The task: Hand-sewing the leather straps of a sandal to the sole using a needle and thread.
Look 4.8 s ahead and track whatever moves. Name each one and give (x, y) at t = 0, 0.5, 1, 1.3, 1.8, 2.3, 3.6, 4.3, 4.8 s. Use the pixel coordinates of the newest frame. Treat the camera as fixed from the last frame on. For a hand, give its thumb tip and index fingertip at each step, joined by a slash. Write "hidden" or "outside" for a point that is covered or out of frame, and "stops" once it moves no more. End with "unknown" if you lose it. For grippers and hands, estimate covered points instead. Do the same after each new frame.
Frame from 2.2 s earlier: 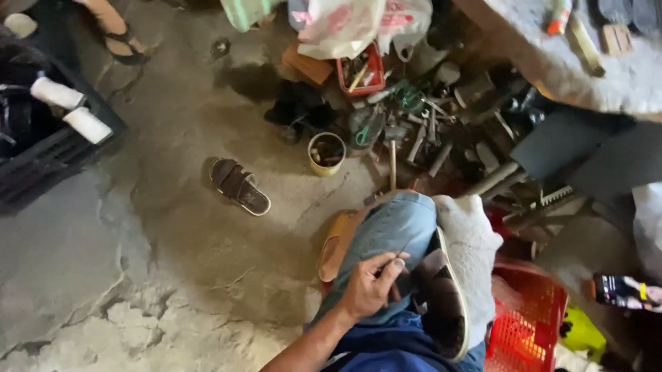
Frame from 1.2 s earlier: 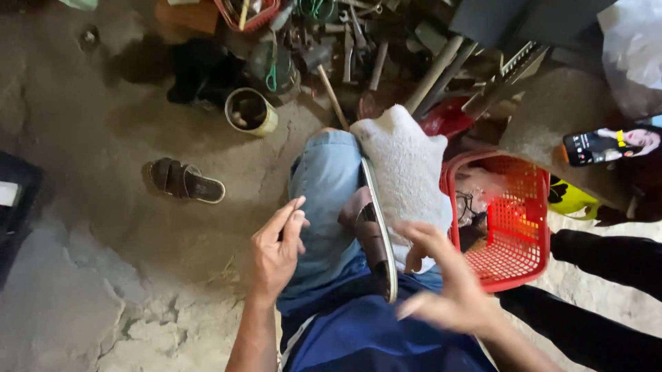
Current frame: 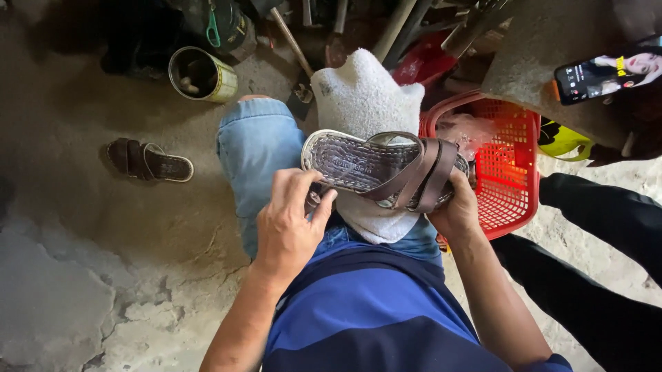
brown leather sandal: (385, 170) (391, 181) (398, 185) (423, 165) (389, 175) (392, 178) (387, 172) (342, 223) (344, 218)
wooden-handled sewing awl: (313, 196) (305, 203) (190, 276) (211, 243) (216, 236) (210, 255) (337, 190) (285, 217) (275, 213)
left hand: (335, 192)/(324, 175) (319, 205)/(313, 201) (200, 273)/(190, 264) (219, 244)/(215, 234) (227, 242)/(229, 221) (221, 257)/(215, 238) (337, 203)/(351, 183) (279, 206)/(287, 196) outside
right hand: (450, 162)/(441, 169) (448, 190)/(439, 182) (465, 236)/(462, 222) (489, 264)/(484, 250) (449, 191)/(455, 166) (465, 176)/(452, 158) (438, 202)/(433, 179) (351, 279)/(363, 219) (353, 280)/(368, 213)

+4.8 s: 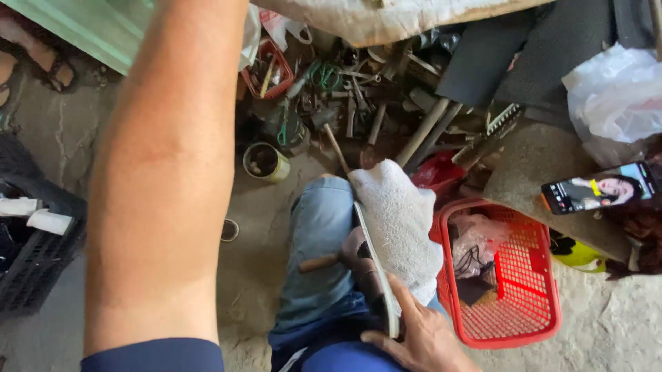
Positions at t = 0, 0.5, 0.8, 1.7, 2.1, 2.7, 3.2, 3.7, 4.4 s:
brown leather sandal: (372, 269) (352, 264) (352, 264) (352, 264) (366, 256) (372, 267) stops
wooden-handled sewing awl: (323, 261) (323, 261) (323, 261) (323, 261) hidden hidden hidden hidden (295, 255)
left hand: (280, 106)/(287, 37) (325, 148)/(335, 125) (341, 173)/(353, 154) (322, 257)/(335, 233) (322, 255)/(337, 242) (330, 265)/(328, 261) (326, 257)/(316, 258) (314, 254)/(305, 259) (316, 261)/(282, 266)
right hand: (375, 332)/(393, 270) (403, 264)/(409, 243) (376, 258)/(376, 247) (389, 272)/(384, 255) (386, 266)/(380, 254) (393, 268)/(385, 255) (381, 259)/(378, 246) (385, 267)/(381, 258) (415, 298)/(404, 303)

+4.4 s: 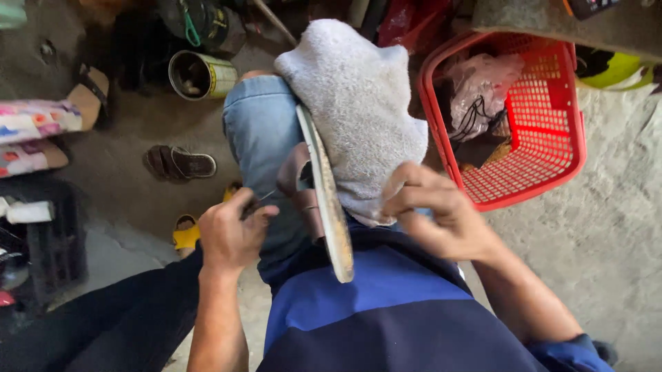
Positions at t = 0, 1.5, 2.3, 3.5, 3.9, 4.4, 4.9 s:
brown leather sandal: (321, 194) (359, 167) (406, 157) (404, 158) (405, 161) (407, 164) (352, 152)
wooden-handled sewing awl: (253, 205) (305, 169) (346, 176) (355, 173) (360, 177) (351, 182) (115, 252)
left hand: (276, 204)/(252, 218) (316, 170)/(314, 158) (362, 184)/(362, 175) (360, 152)/(361, 151) (370, 155)/(370, 146) (362, 178)/(360, 177) (163, 238)/(161, 227)
right hand: (391, 213)/(379, 222) (395, 224)/(391, 188) (468, 169)/(466, 163) (460, 176)/(452, 192) (464, 177)/(455, 194) (455, 193)/(450, 202) (378, 189)/(380, 179)

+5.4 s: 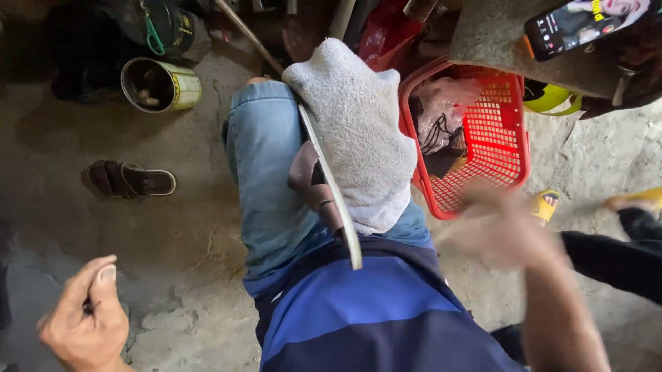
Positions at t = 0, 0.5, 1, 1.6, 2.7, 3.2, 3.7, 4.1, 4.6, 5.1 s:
brown leather sandal: (326, 186) (326, 186) (384, 171) (389, 167) (389, 164) (389, 163) (390, 162) (391, 162) (365, 171) (343, 177)
wooden-handled sewing awl: (91, 302) (133, 226) (319, 222) (341, 212) (340, 190) (338, 189) (337, 190) (338, 192) (322, 177) (305, 190)
left hand: (110, 270)/(109, 259) (148, 242)/(137, 221) (313, 241)/(319, 214) (334, 224)/(344, 194) (339, 207)/(350, 178) (339, 201)/(351, 172) (339, 200)/(349, 170) (340, 199)/(350, 171) (314, 197)/(330, 173) (308, 198)/(319, 186)
right hand: (452, 209)/(466, 177) (348, 283)/(380, 180) (437, 211)/(439, 156) (450, 202)/(445, 175) (450, 195)/(442, 170) (451, 195)/(444, 170) (452, 196)/(448, 172) (453, 194)/(445, 171) (392, 228)/(392, 181) (368, 232)/(362, 181)

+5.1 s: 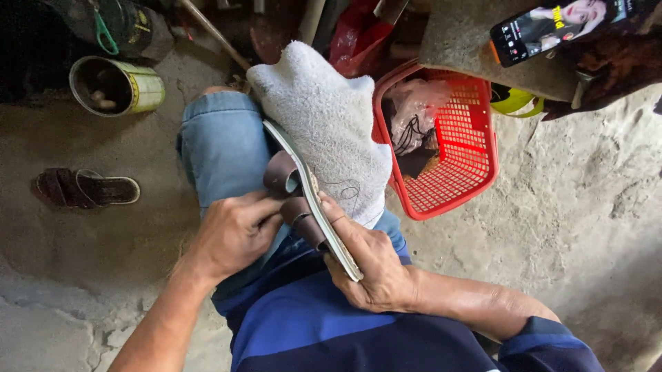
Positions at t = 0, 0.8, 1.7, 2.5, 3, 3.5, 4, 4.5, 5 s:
brown leather sandal: (308, 198) (282, 212) (282, 212) (282, 212) (282, 212) (284, 224) (314, 208) stops
wooden-handled sewing awl: (271, 210) hidden hidden (215, 222) (226, 232) (215, 238) (227, 239) (244, 234) (255, 219)
thin sewing thread: (343, 192) (358, 207) (315, 187) (370, 163) hidden hidden hidden hidden (283, 194)
left hand: (275, 218)/(286, 205) (265, 210)/(269, 201) (275, 209)/(277, 202) (248, 223)/(208, 239) (264, 236)/(225, 242) (243, 249)/(224, 245) (256, 254)/(234, 242) (253, 248)/(256, 239) (281, 207)/(279, 197)
right hand: (334, 255)/(327, 205) (366, 248)/(376, 208) (326, 197)/(315, 187) (327, 193)/(318, 159) (358, 190)/(330, 173) (258, 209)/(259, 201) (290, 200)/(271, 185) (281, 195)/(282, 187) (286, 193)/(287, 187)

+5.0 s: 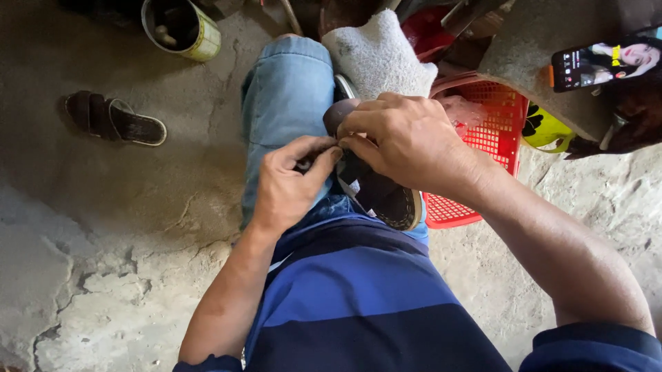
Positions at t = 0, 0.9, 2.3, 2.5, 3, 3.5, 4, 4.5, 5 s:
brown leather sandal: (374, 160) (383, 143) (362, 162) (362, 164) (375, 160) (387, 149) (380, 144) (363, 148) (363, 148)
wooden-handled sewing awl: (307, 162) (326, 157) (333, 178) (334, 173) (347, 163) (315, 189) (266, 230) (99, 319) hidden
thin sewing thread: (339, 146) (400, 176) hidden hidden hidden hidden hidden (261, 200) hidden
left hand: (337, 157)/(337, 147) (356, 161)/(342, 162) (326, 190)/(336, 152) (332, 180)/(338, 154) (344, 167)/(350, 144) (348, 152)/(357, 137) (296, 229)/(297, 239) (76, 301)/(85, 298) (34, 215)/(48, 234)
right hand: (353, 139)/(352, 135) (432, 153)/(403, 139) (389, 180)/(373, 161) (417, 197)/(397, 187) (402, 243)/(413, 159) (422, 183)/(411, 182) (402, 185)/(399, 187) (465, 184)/(459, 188) (535, 135)/(542, 128)

